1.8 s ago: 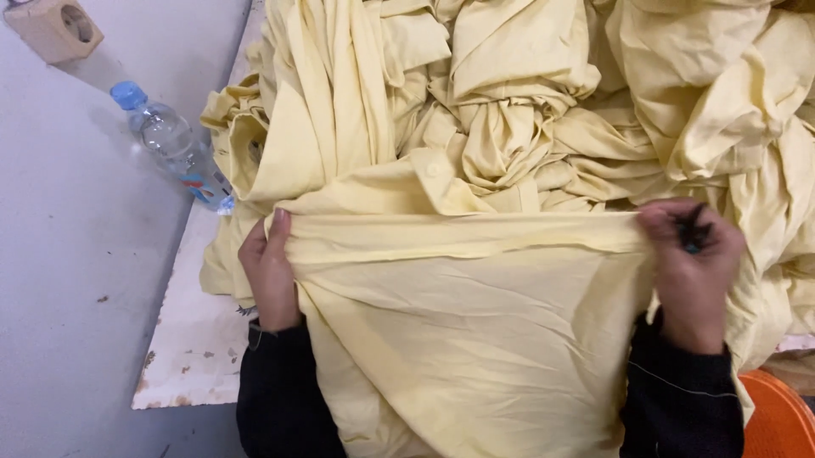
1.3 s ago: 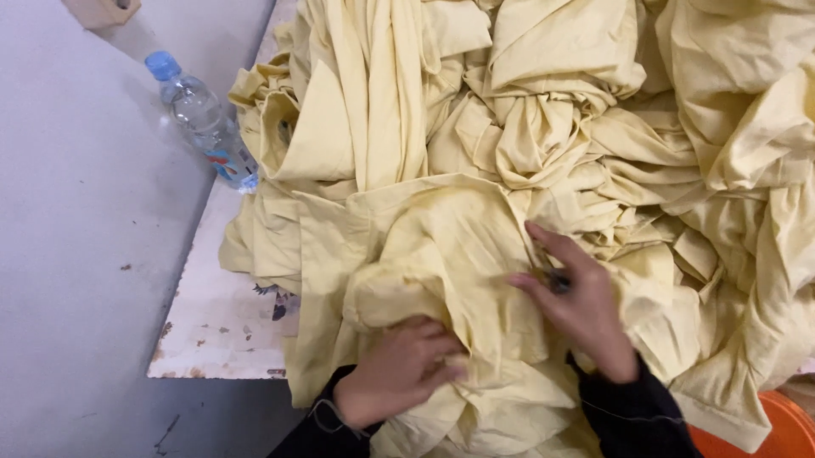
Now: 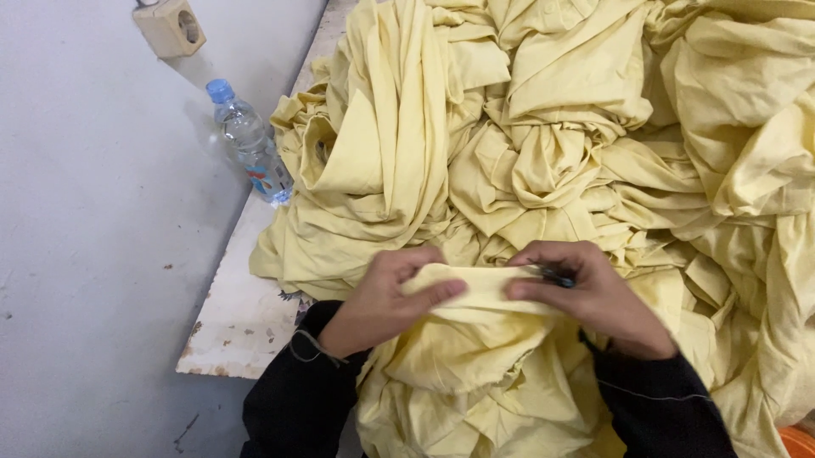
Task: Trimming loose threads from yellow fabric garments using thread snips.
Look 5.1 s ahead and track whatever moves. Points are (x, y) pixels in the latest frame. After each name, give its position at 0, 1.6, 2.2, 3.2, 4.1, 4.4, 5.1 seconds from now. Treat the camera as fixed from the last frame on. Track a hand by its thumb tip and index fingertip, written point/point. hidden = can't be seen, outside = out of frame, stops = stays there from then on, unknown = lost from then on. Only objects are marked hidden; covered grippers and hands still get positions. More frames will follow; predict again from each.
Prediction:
yellow button-up shirt: (471, 350) (469, 307) (517, 318) (458, 303) (460, 309) (448, 303) (495, 315)
black thread snips: (555, 275) (655, 369) (674, 382) (575, 308) (587, 331) (615, 342) (606, 332)
left hand: (453, 275)/(444, 291) (605, 357)/(612, 369) (497, 267)/(492, 263) (508, 302)/(552, 287) (509, 315)/(530, 295) (496, 280)/(490, 287) (470, 295)/(487, 322)
right hand: (513, 295)/(510, 281) (622, 335)/(637, 320) (654, 328)/(658, 337) (548, 315)/(567, 291) (558, 316)/(578, 293) (573, 339)/(601, 293) (591, 306)/(583, 297)

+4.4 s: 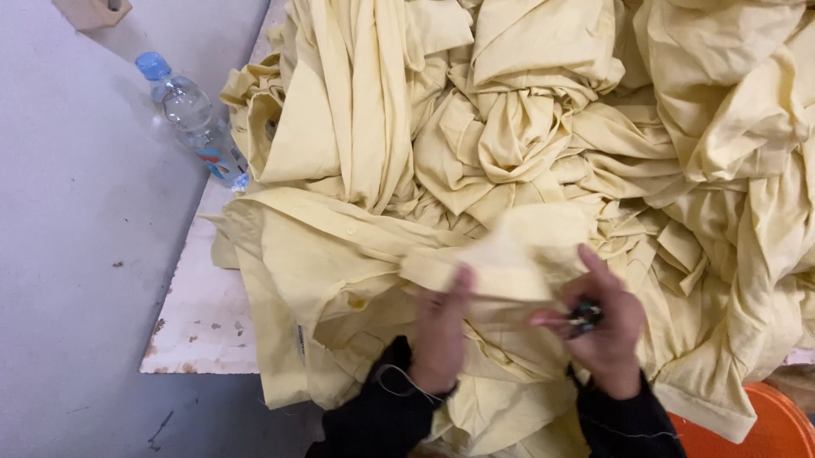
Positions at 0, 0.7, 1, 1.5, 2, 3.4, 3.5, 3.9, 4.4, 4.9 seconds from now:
yellow button-up shirt: (414, 286) (461, 296) (405, 293) (409, 293) (420, 295) (400, 276) (400, 289) (409, 301) stops
black thread snips: (582, 317) (574, 307) (562, 338) (552, 304) (561, 332) (533, 319) (523, 307) (513, 312) (507, 316) (532, 327)
left hand: (461, 261)/(458, 266) (433, 278)/(451, 305) (470, 274)/(492, 278) (496, 289)/(495, 312) (517, 302)/(532, 299) (482, 297)/(400, 263) (493, 302)/(475, 268) (492, 313)/(500, 311) (487, 320)/(503, 308) (503, 342)/(515, 301)
right hand: (540, 316)/(568, 268) (559, 280)/(550, 272) (543, 298)/(549, 299) (535, 309)/(554, 292) (529, 330)/(560, 295) (520, 326)/(539, 303) (508, 317)/(530, 290) (506, 322)/(510, 295) (501, 327)/(515, 300) (513, 298)/(511, 279)

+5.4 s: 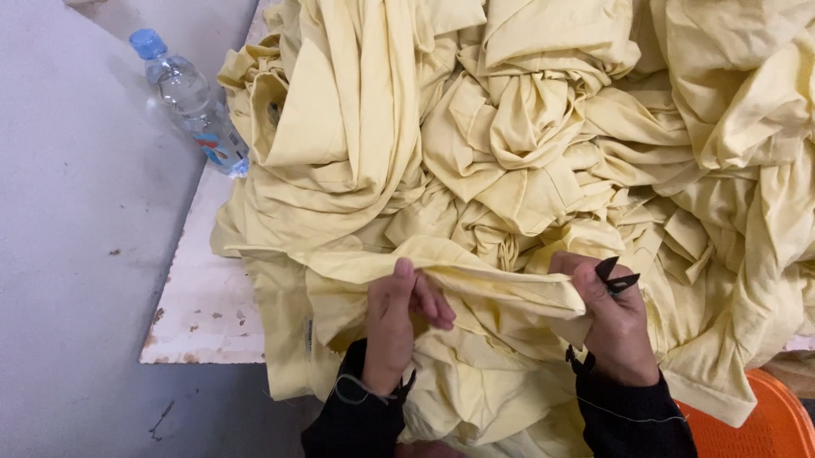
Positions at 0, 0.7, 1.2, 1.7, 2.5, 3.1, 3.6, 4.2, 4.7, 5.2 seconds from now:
yellow button-up shirt: (458, 324) (441, 325) (444, 324) (449, 331) (428, 322) (429, 321) (431, 323) (416, 334) (422, 323) (439, 325)
black thread snips: (615, 277) (537, 286) (505, 299) (497, 308) (463, 319) (476, 325) (475, 346) (495, 360) (503, 352) (506, 323)
left hand: (400, 259)/(440, 310) (424, 278)/(425, 256) (438, 288)/(438, 266) (441, 288)/(439, 267) (458, 312)/(440, 291) (457, 317)/(437, 299) (454, 318)/(436, 302) (393, 323)/(394, 300) (412, 325)/(406, 294) (403, 415)/(432, 356)
right hand: (585, 269)/(557, 276) (515, 297)/(537, 268) (486, 304)/(493, 287) (480, 312)/(487, 300) (458, 338)/(460, 307) (460, 335)/(469, 303) (449, 364)/(460, 323) (473, 306)/(477, 309) (466, 343)/(489, 317) (475, 305)/(467, 311)

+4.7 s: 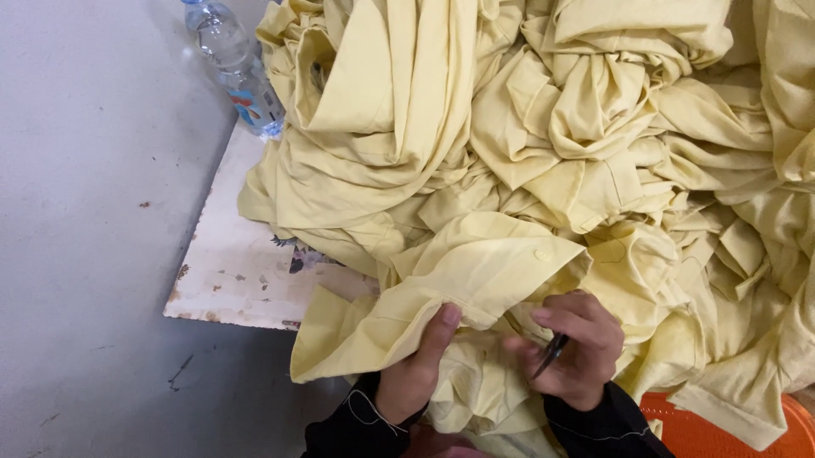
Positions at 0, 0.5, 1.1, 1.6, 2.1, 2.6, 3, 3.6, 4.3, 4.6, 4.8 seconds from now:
yellow button-up shirt: (465, 312) (487, 316) (493, 340) (494, 344) (465, 312) (497, 277) (497, 301) (487, 313) (532, 341) (545, 349) (549, 348)
black thread snips: (551, 352) (563, 324) (535, 311) (529, 302) (582, 288) (647, 285) (601, 272) (580, 293) (627, 334) (626, 331) (659, 357)
left hand: (455, 314)/(448, 280) (456, 411)/(485, 350) (493, 299)/(487, 308) (500, 304)/(497, 308) (420, 165)/(381, 113) (350, 111)/(345, 150) (513, 257)/(538, 248) (503, 284)/(503, 261) (530, 325)/(558, 308) (554, 318)/(537, 335) (547, 308)/(522, 332)
right hand: (510, 338)/(538, 314) (530, 301)/(518, 306) (517, 316)/(528, 290) (530, 307)/(542, 290) (569, 277)/(567, 259) (607, 244)/(618, 218) (573, 264)/(567, 224) (559, 285)/(544, 246) (586, 307)/(572, 332) (589, 310)/(578, 304) (608, 306)/(627, 292)

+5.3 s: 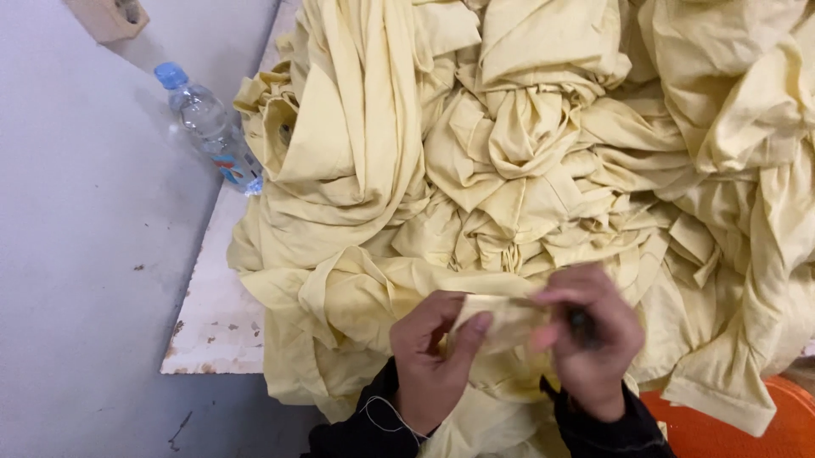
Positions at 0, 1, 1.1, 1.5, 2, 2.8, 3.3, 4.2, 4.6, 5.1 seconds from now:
yellow button-up shirt: (497, 343) (478, 343) (479, 343) (478, 343) (474, 336) (478, 337) (467, 330) (467, 333) (472, 339) (450, 334)
black thread snips: (579, 324) (528, 311) (531, 307) (538, 312) (657, 312) (528, 311) (604, 312) (531, 310) (552, 314) (569, 358)
left hand: (488, 313)/(490, 319) (468, 313)/(456, 315) (470, 315)/(457, 318) (469, 317)/(455, 319) (448, 308)/(446, 311) (449, 317)/(443, 309) (421, 302)/(432, 308) (426, 314)/(433, 313) (447, 318)/(447, 319) (427, 329)/(407, 349)
right hand: (540, 295)/(536, 302) (508, 319)/(524, 294) (510, 320)/(524, 294) (520, 317)/(529, 305) (598, 293)/(596, 316) (518, 314)/(525, 302) (603, 315)/(593, 310) (514, 313)/(525, 303) (520, 330)/(523, 263) (544, 318)/(544, 326)

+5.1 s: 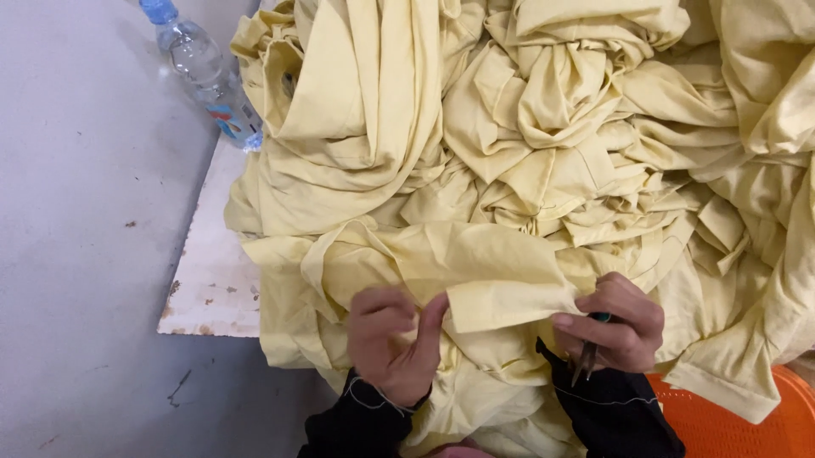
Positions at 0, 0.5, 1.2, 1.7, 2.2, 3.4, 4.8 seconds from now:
yellow button-up shirt: (465, 318) (456, 298) (457, 291) (455, 289) (458, 305) (494, 344) (481, 337)
black thread snips: (590, 350) (554, 365) (545, 306) (576, 318) (611, 325) (575, 341) (665, 332)
left hand: (441, 312)/(420, 333) (491, 312)/(493, 299) (482, 313)/(482, 292) (467, 316)/(466, 296) (388, 284)/(342, 254) (517, 307)/(516, 299) (475, 230)/(463, 160)
right hand: (564, 305)/(566, 315) (529, 330)/(529, 318) (528, 314)/(542, 298) (539, 310)/(561, 288) (579, 289)/(575, 297) (542, 321)/(544, 304) (610, 317)/(596, 306)

